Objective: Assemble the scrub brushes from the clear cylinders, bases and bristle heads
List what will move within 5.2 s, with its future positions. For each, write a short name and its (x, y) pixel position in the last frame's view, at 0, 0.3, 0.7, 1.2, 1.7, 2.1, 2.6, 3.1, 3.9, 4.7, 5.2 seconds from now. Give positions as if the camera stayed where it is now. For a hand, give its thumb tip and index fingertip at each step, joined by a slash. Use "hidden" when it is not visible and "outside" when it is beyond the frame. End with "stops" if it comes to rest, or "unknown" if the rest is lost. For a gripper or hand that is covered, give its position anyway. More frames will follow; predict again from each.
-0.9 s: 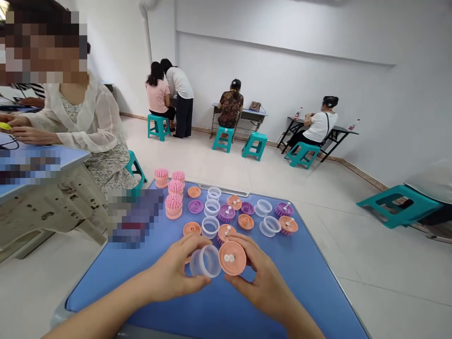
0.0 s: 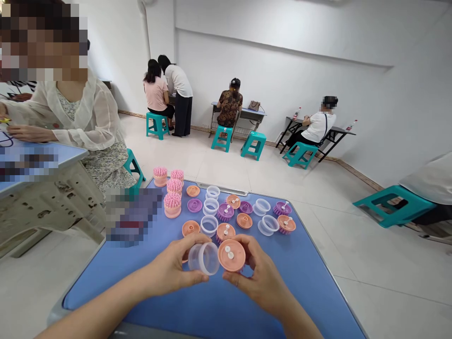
clear plastic cylinder: (203, 259) (204, 260) (203, 259) (202, 248) (206, 252) (208, 255) (208, 257) (208, 257) (207, 254) (208, 257) (207, 253)
left hand: (205, 279)/(213, 250) (209, 282)/(214, 252) (207, 281)/(208, 249) (203, 263)/(206, 238) (203, 267)/(208, 239) (207, 268)/(208, 248) (206, 274)/(210, 245) (209, 268)/(207, 258) (206, 271)/(208, 246) stops
right hand: (223, 274)/(228, 243) (225, 273)/(227, 243) (226, 272)/(227, 241) (229, 267)/(231, 240) (228, 263)/(224, 240) (226, 268)/(220, 244) (220, 271)/(218, 245) (219, 273)/(218, 245) (222, 271)/(222, 236) (229, 260)/(219, 244) (226, 265)/(222, 237)

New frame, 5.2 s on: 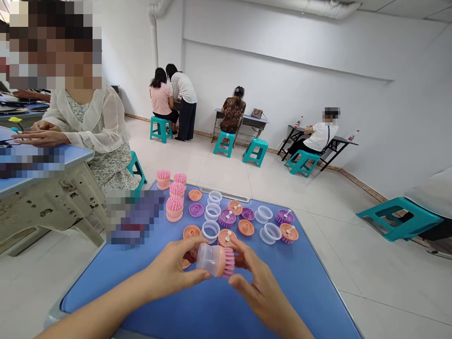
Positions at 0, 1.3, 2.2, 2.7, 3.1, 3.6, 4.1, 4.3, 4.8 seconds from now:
clear plastic cylinder: (208, 259) (209, 265) (220, 253) (212, 268) stops
pink bristle head: (226, 262) (228, 269) (239, 261) (230, 272) stops
orange round base: (186, 264) (186, 264) (182, 257) (192, 268) (195, 268) (198, 267) (200, 262) (201, 262) (203, 267)
left hand: (207, 275)/(211, 248) (207, 281)/(215, 252) (179, 277)/(188, 245) (185, 279)/(196, 262) (188, 287)/(202, 257) (198, 291)/(207, 255) (204, 284)/(208, 250) (203, 285)/(209, 248) (201, 291)/(207, 251)
right hand: (229, 273)/(224, 243) (222, 280)/(219, 260) (227, 272)/(229, 244) (222, 290)/(219, 254) stops

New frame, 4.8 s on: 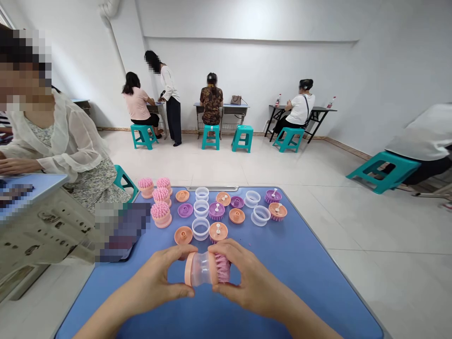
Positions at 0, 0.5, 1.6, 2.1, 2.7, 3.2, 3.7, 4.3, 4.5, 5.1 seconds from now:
clear plastic cylinder: (202, 268) (203, 266) (204, 267) (201, 261) (200, 260) (203, 261) (200, 259) (202, 262) stops
pink bristle head: (220, 267) (220, 267) (220, 268) (217, 260) stops
orange round base: (191, 269) (191, 266) (194, 267) (190, 262) (189, 261) (192, 263) (189, 260) (191, 263) stops
left hand: (193, 293)/(196, 252) (197, 286)/(203, 253) (196, 283)/(202, 250) (193, 275)/(199, 245) (192, 277)/(198, 244) (194, 277)/(200, 243) (193, 276)/(198, 242) (195, 279)/(199, 244) (195, 278)/(199, 246) (191, 272)/(200, 249)
right hand: (216, 288)/(206, 252) (216, 287)/(206, 252) (210, 269)/(205, 255) (211, 272)/(206, 246) (210, 275)/(207, 242) (212, 264)/(208, 254) (209, 278)/(207, 241) (207, 277)/(205, 249) (207, 273)/(205, 253) (204, 272)/(204, 263)

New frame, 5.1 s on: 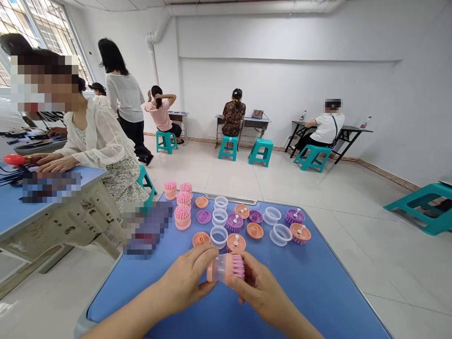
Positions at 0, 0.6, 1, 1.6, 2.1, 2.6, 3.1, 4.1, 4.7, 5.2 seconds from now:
clear plastic cylinder: (220, 268) (190, 239) (172, 236) (174, 237) stops
pink bristle head: (235, 268) (193, 232) (172, 228) (173, 230) stops
orange round base: (211, 268) (188, 245) (174, 241) (176, 242) stops
clear plastic cylinder: (219, 236) (219, 236) (219, 236) (219, 236) (219, 236) (219, 236) (224, 243) (227, 239) (227, 240) (232, 243)
pink bristle head: (236, 243) (236, 243) (236, 243) (236, 243) (236, 243) (243, 241) (247, 246) (257, 245) (259, 242) (253, 247)
left hand: (211, 275)/(223, 254) (197, 245)/(197, 229) (182, 238)/(176, 232) (180, 242)/(170, 220) (209, 256)/(216, 246) (217, 247)/(220, 222) (221, 250)/(227, 222) (227, 237)/(233, 230) (231, 246)/(228, 231) (236, 251)/(231, 231)
right hand: (226, 277)/(224, 269) (241, 270)/(235, 249) (249, 257)/(242, 251) (257, 248)/(249, 244) (236, 252)/(239, 232) (238, 248)/(241, 227) (243, 254)/(243, 227) (258, 250)/(253, 229) (253, 254)/(254, 230) (247, 260)/(249, 232)

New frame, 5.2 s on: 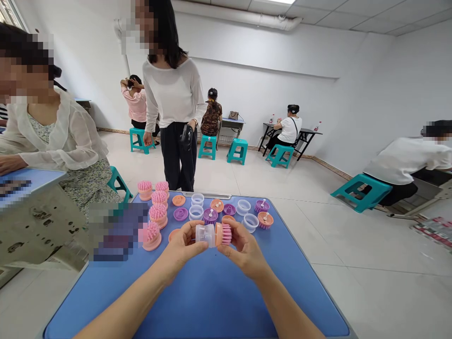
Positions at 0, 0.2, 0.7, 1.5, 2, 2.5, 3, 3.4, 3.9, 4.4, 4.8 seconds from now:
left hand: (208, 241)/(204, 224) (209, 244)/(205, 227) (209, 236)/(205, 239) (205, 228)/(204, 250) (213, 248)/(210, 235) (210, 251)/(208, 233) (210, 251)/(209, 234) (209, 252)/(209, 234) (208, 251)/(209, 233) (210, 250)/(208, 231) (211, 250)/(210, 235)
right hand: (218, 247)/(220, 223) (217, 249)/(218, 224) (216, 251)/(216, 228) (214, 252)/(214, 231) (217, 241)/(216, 238) (221, 237)/(213, 237) (224, 232)/(214, 230) (218, 240)/(212, 231) (222, 233)/(214, 234) (219, 239)/(214, 233) (216, 244)/(213, 233)

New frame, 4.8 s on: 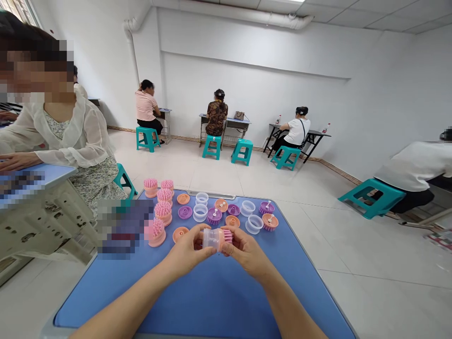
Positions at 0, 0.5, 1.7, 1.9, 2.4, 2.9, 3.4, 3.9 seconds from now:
clear plastic cylinder: (210, 239) (216, 231) (211, 240) (213, 238) (215, 237) stops
pink bristle head: (225, 240) (230, 232) (225, 240) (227, 238) (229, 238) stops
orange round base: (180, 234) hidden (200, 243) (201, 241) (203, 238) (203, 242) (204, 245) (207, 241)
left hand: (216, 249)/(214, 234) (207, 249)/(206, 219) (198, 251)/(210, 220) (201, 249)/(211, 217) (208, 252)/(209, 215) (214, 260)/(210, 217) (216, 264)/(212, 219) (213, 256)/(213, 223)
right hand: (221, 243)/(218, 232) (223, 237)/(222, 225) (221, 244)/(219, 230) (222, 242)/(220, 228) (225, 245)/(223, 227) (230, 244)/(226, 225) (229, 245)/(224, 227) (228, 249)/(224, 226)

